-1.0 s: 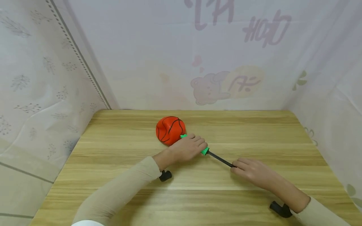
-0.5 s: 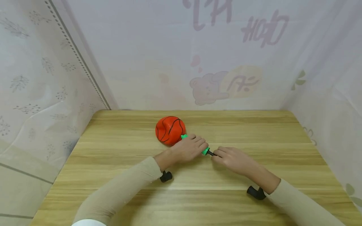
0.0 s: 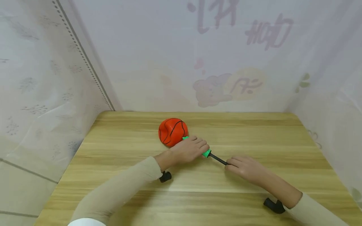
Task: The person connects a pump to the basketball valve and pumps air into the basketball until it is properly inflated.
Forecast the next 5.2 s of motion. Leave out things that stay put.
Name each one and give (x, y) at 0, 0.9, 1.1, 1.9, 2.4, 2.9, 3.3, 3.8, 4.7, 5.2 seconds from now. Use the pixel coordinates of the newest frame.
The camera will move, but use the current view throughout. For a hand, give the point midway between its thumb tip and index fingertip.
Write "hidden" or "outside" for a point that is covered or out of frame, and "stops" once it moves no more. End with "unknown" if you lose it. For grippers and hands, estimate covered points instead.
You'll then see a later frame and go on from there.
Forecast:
right hand: (224, 169) (216, 163) (212, 160) (231, 171) (212, 160) (227, 168) (235, 173) (215, 163) (232, 172) (221, 167)

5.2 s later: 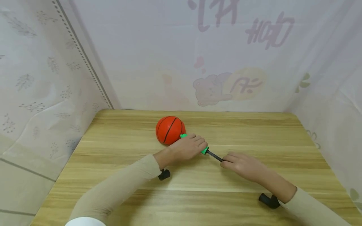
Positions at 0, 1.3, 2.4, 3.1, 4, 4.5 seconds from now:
right hand: (220, 167) (228, 173) (227, 173) (210, 161) (230, 175) (215, 164)

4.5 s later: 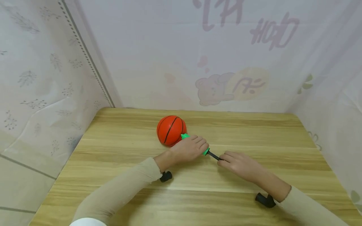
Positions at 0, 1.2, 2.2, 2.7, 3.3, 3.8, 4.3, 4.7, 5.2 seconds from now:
right hand: (217, 165) (226, 170) (233, 173) (212, 162) (227, 173) (219, 167) (212, 161) (231, 172) (213, 161)

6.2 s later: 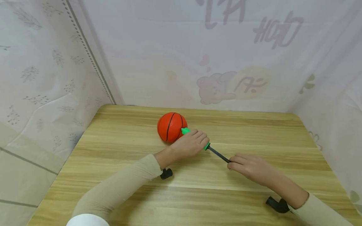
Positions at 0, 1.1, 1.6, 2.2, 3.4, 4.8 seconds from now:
left hand: (199, 142) (199, 143) (200, 145) (198, 145) (202, 148) (202, 149)
right hand: (227, 169) (231, 170) (208, 157) (230, 170) (225, 169) (219, 165)

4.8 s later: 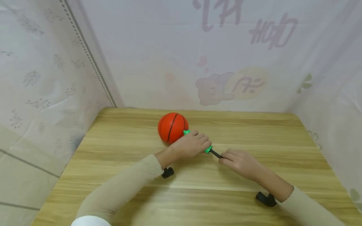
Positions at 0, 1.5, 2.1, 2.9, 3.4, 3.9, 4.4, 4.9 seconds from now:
right hand: (218, 164) (223, 170) (221, 167) (229, 171) (228, 170) (212, 159) (229, 171) (226, 167)

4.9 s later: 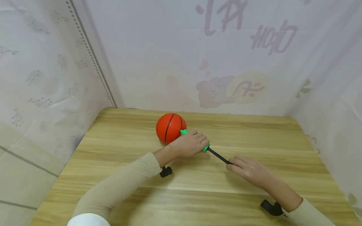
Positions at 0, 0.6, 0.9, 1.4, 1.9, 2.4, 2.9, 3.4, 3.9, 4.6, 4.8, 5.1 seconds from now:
right hand: (225, 169) (213, 162) (223, 171) (226, 172) (210, 160) (228, 175) (225, 172) (212, 161) (230, 175) (216, 165) (212, 162) (219, 165)

